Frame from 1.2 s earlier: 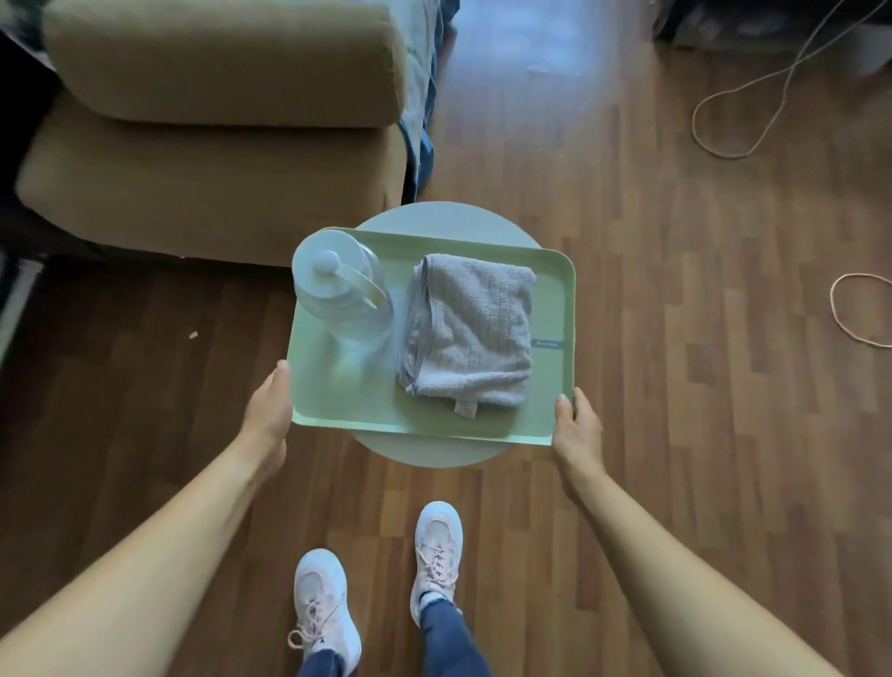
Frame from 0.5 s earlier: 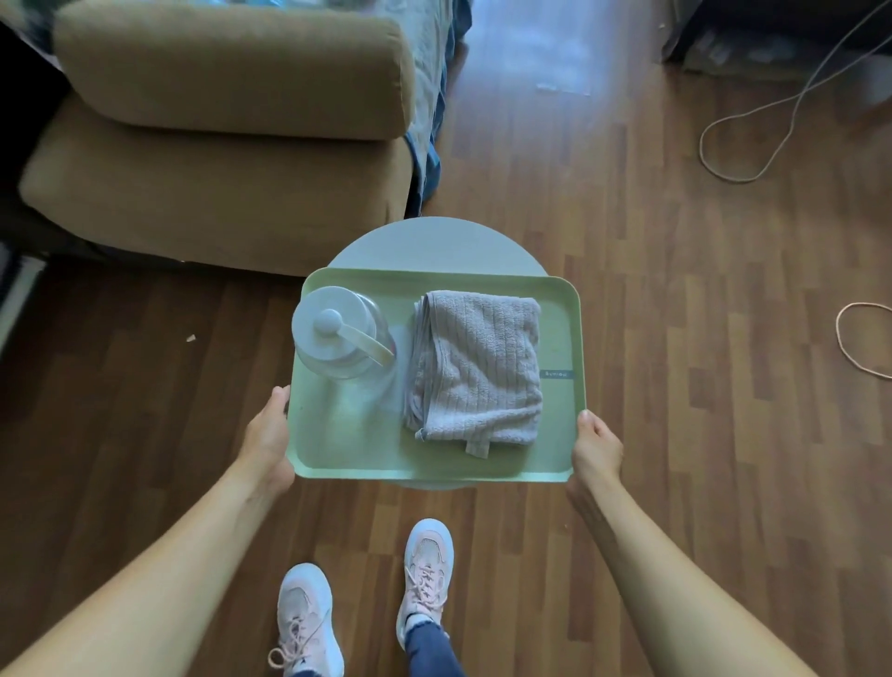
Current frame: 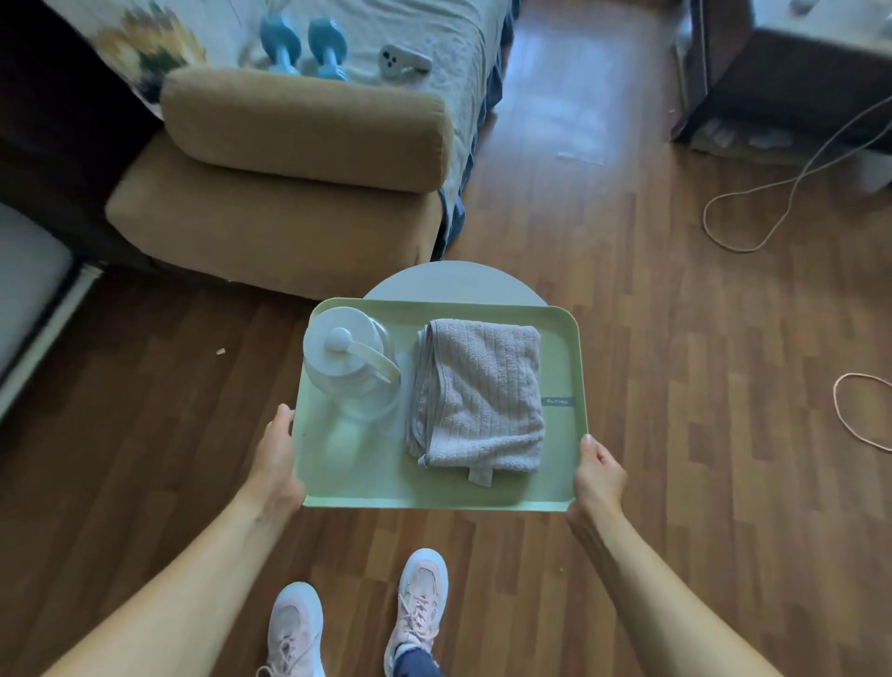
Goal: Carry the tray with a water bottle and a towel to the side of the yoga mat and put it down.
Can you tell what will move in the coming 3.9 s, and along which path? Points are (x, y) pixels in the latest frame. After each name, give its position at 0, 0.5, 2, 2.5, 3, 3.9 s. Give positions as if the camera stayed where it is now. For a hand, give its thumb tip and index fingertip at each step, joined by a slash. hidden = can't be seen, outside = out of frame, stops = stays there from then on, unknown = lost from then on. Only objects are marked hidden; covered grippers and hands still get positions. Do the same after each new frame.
light green tray: (440, 406) (311, 386) hidden hidden hidden hidden
clear water bottle with white lid: (354, 364) (168, 347) hidden hidden hidden hidden
folded gray striped towel: (478, 395) (363, 357) hidden hidden hidden hidden
left hand: (288, 407)/(319, 414) (52, 444)/(90, 449) unknown
right hand: (581, 438)/(562, 448) (526, 375)/(506, 401) unknown

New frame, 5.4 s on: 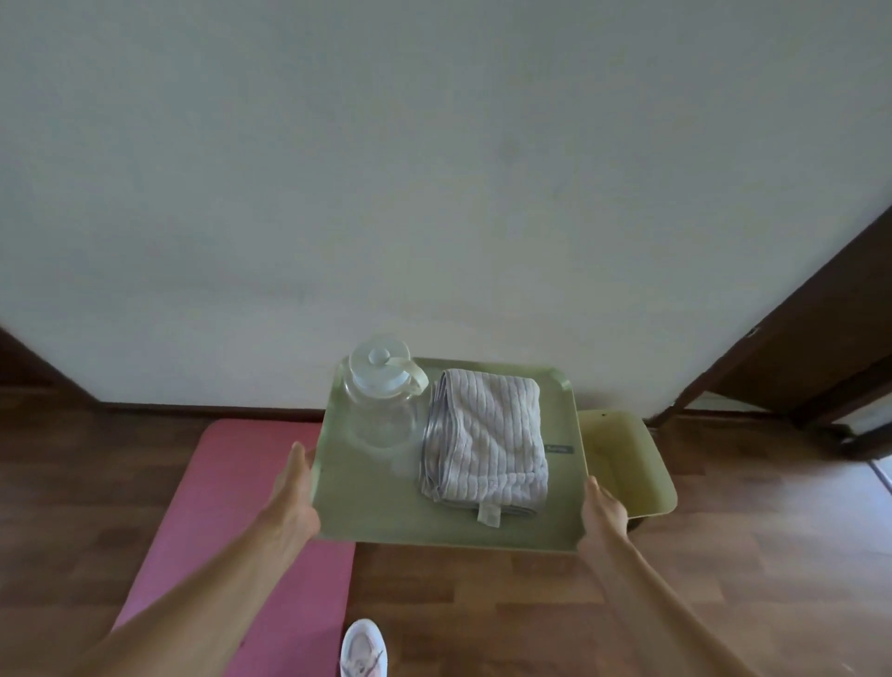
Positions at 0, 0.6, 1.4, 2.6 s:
light green tray: (449, 455) (445, 466) (439, 477) (429, 464)
clear water bottle with white lid: (382, 394) (405, 432) (411, 450) (400, 439)
folded gray striped towel: (485, 440) (468, 456) (454, 470) (443, 458)
left hand: (297, 445)/(332, 452) (378, 471)/(383, 484) (380, 472)/(387, 474) (372, 462)/(380, 465)
right hand: (589, 478)/(571, 488) (527, 478)/(520, 479) (497, 488)/(493, 490) (481, 474)/(486, 470)

